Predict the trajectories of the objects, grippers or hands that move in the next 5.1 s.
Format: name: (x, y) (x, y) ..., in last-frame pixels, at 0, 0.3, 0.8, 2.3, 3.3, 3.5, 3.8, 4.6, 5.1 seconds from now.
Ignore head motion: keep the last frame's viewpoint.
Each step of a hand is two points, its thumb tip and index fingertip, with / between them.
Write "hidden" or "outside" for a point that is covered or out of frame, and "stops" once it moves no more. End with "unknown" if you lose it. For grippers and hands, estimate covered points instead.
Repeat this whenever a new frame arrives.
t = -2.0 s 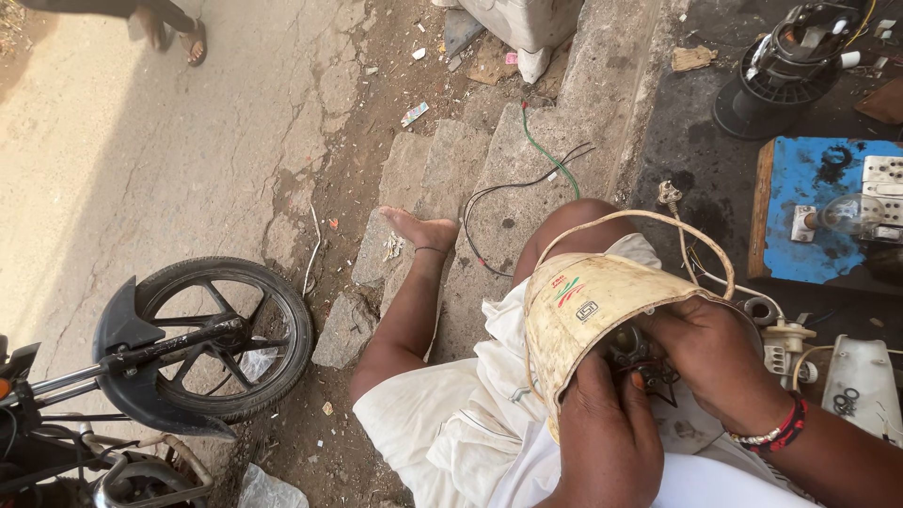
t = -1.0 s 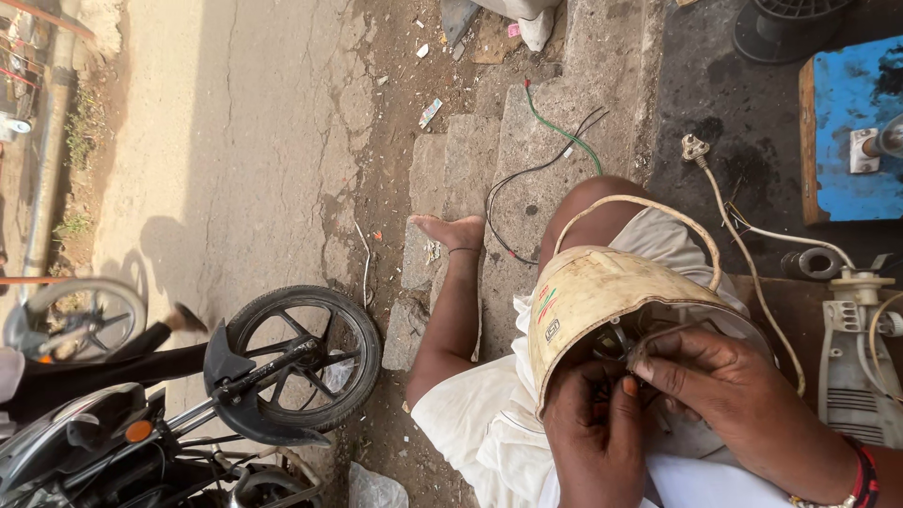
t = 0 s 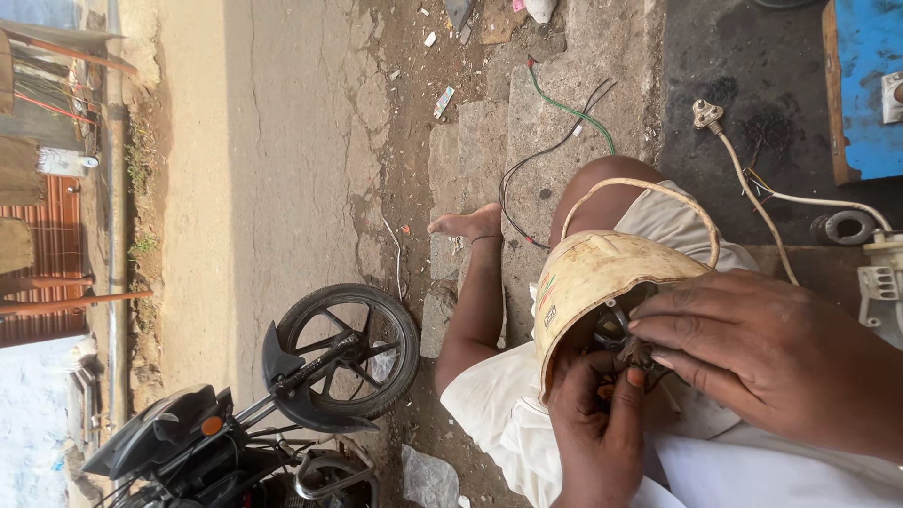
cream plastic mixer grinder housing with power cord: (607, 289) (594, 321) (554, 392) (566, 428) (610, 378) (618, 384) (658, 327) (648, 291) (633, 283)
left hand: (637, 370)/(631, 368) (627, 391)/(620, 391) (596, 470)/(580, 437) (614, 503)/outside (662, 451)/(668, 434) (668, 438)/(675, 427) (677, 423)/(694, 418) (670, 375)/(669, 358) (676, 371)/(656, 317)
right hand: (677, 367)/(648, 325) (660, 400)/(639, 361) (656, 453)/(637, 416) (695, 467)/(647, 457) (764, 438)/(715, 358) (865, 502)/(811, 457) (833, 395)/(778, 354) (759, 329)/(738, 313) (709, 292)/(712, 275)

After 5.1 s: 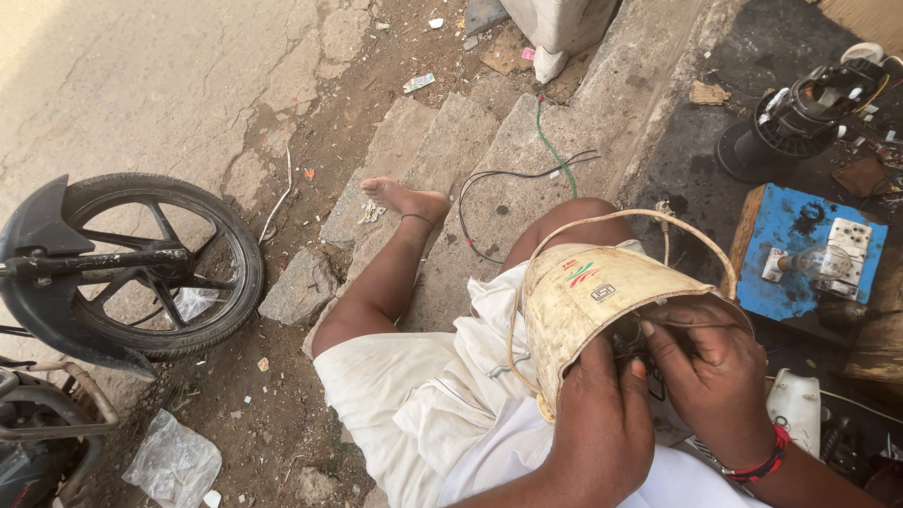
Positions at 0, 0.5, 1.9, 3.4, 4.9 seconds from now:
cream plastic mixer grinder housing with power cord: (610, 302) (616, 290) (628, 290) (621, 311) (627, 322)
left hand: (632, 366)/(626, 328) (640, 358)/(620, 326) (657, 361)/(638, 329) (657, 390)/(636, 354) (666, 404)/(642, 369)
right hand: (650, 326)/(654, 317) (657, 311)/(660, 298) (662, 307)/(655, 310) (660, 332)/(652, 337) (666, 337)/(650, 338)

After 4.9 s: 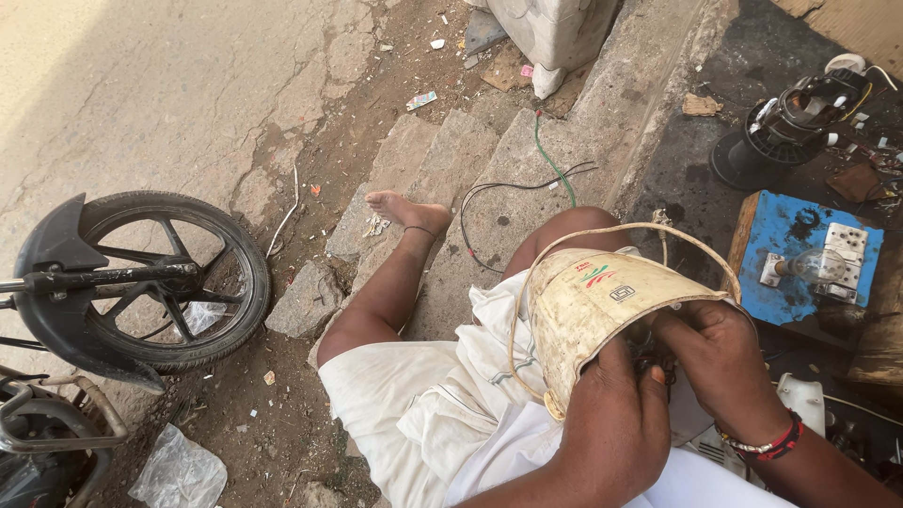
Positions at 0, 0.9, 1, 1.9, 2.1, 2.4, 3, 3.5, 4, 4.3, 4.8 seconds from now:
cream plastic mixer grinder housing with power cord: (618, 303) (612, 313) (612, 314) (619, 307) (620, 308) (622, 304) (621, 285) (619, 289) (610, 296) (595, 308) (585, 307)
left hand: (654, 374)/(632, 344) (643, 371)/(651, 345) (648, 371)/(656, 353) (649, 366)/(649, 365) (647, 367)/(650, 369) (642, 373)/(645, 373) (601, 351)/(600, 350) (578, 346)/(574, 355) (481, 160)/(492, 161) (456, 145)/(455, 163) (456, 143)/(459, 158)
right hand: (657, 318)/(642, 321) (671, 347)/(657, 348) (668, 349)/(655, 353) (666, 375)/(658, 358) (669, 381)/(656, 364) (667, 391)/(649, 368) (695, 384)/(690, 367) (682, 382)/(664, 384) (666, 384)/(646, 379) (668, 377)/(643, 371) (630, 383)/(613, 381)

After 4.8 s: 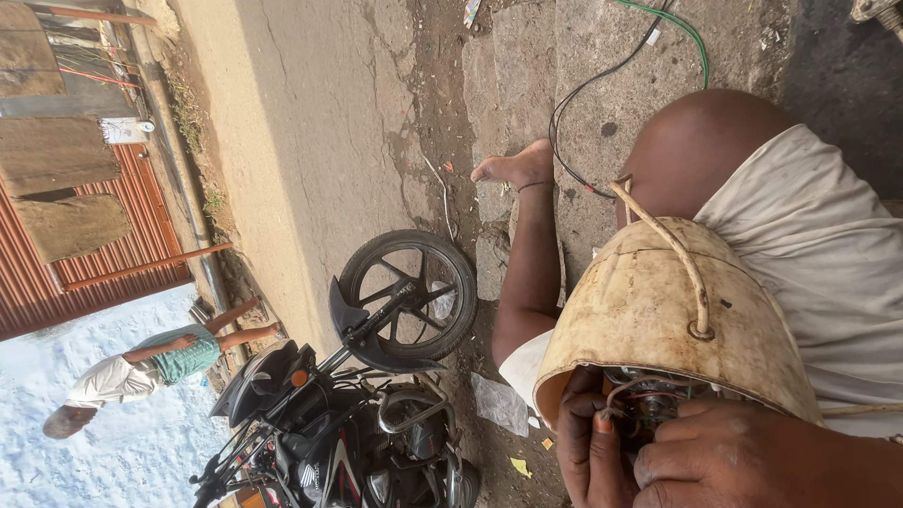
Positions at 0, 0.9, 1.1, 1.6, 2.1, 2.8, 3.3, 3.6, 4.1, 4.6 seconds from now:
cream plastic mixer grinder housing with power cord: (670, 327) (692, 317) (691, 314) (679, 310) (660, 309) (614, 360) (609, 377) (607, 381) (593, 415) (593, 430)
left hand: (458, 170)/(487, 155) (485, 155)/(494, 147) (549, 233)/(532, 211) (653, 398)/(641, 364) (633, 399)/(632, 376) (622, 453)/(614, 429) (611, 473)/(607, 452) (610, 470)/(607, 446) (602, 486)/(562, 438) (598, 498)/(558, 447)
right hand: outside/(661, 506) (733, 504)/(710, 495) (739, 505)/(723, 496) (729, 497)/(707, 490) (717, 503)/(687, 472) (705, 477)/(667, 441) (682, 459)/(643, 419) (664, 458)/(634, 416) (652, 447)/(615, 412) (628, 442)/(606, 411)

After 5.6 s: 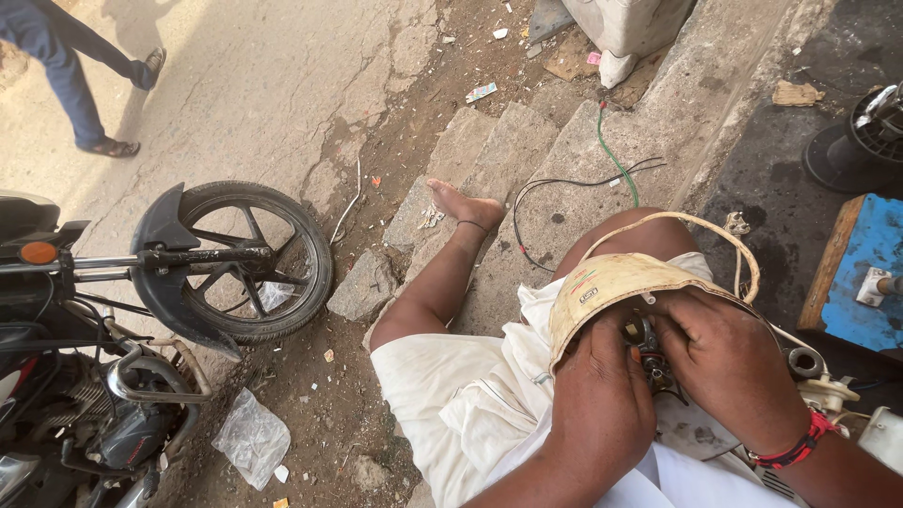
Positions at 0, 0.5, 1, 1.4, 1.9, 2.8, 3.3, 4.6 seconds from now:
cream plastic mixer grinder housing with power cord: (645, 303) (653, 305) (656, 308) (652, 313) (653, 314) (637, 297) (632, 292) (623, 288)
left hand: (632, 356)/(621, 306) (637, 360)/(630, 315) (637, 363)/(630, 318) (637, 369)/(628, 319) (640, 370)/(621, 324) (629, 362)/(601, 303) (623, 357)/(602, 303) (627, 371)/(598, 297)
right hand: (654, 322)/(647, 297) (663, 331)/(647, 305) (664, 331)/(645, 308) (662, 339)/(644, 308) (658, 346)/(641, 314) (653, 336)/(631, 302) (651, 334)/(635, 301) (650, 329)/(632, 290)

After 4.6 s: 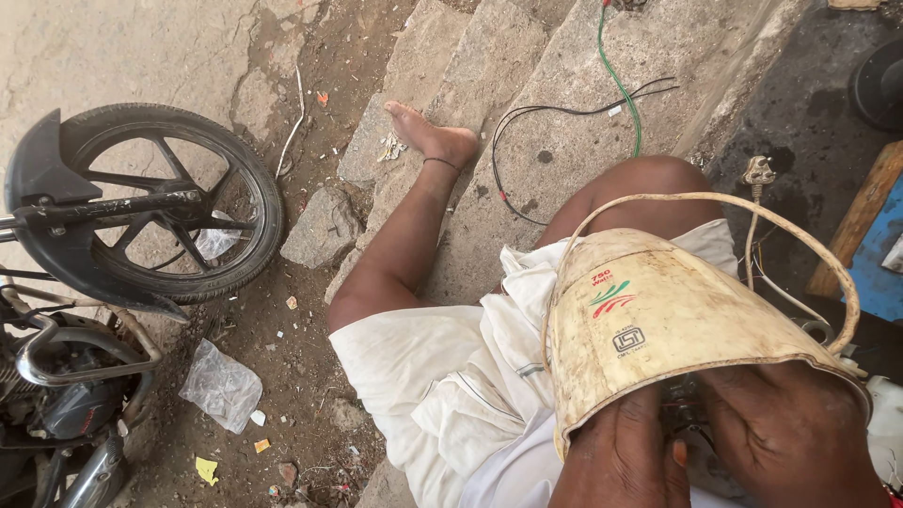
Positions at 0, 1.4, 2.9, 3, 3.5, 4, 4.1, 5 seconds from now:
cream plastic mixer grinder housing with power cord: (674, 332) (683, 337) (704, 349) (701, 344) (714, 342) (717, 357) (726, 369) (741, 407)
left hand: (676, 452)/(647, 355) (667, 452)/(635, 363) (708, 471)/(680, 359) (708, 472)/(683, 357) (708, 462)/(686, 354) (717, 477)/(703, 369) (720, 489)/(719, 377) outside/(742, 407)
right hand: (705, 386)/(688, 336) (712, 392)/(700, 343) (743, 403)/(731, 361) (737, 394)/(735, 360) (760, 425)/(741, 382) (785, 462)/(769, 416) (824, 477)/(811, 427) outside

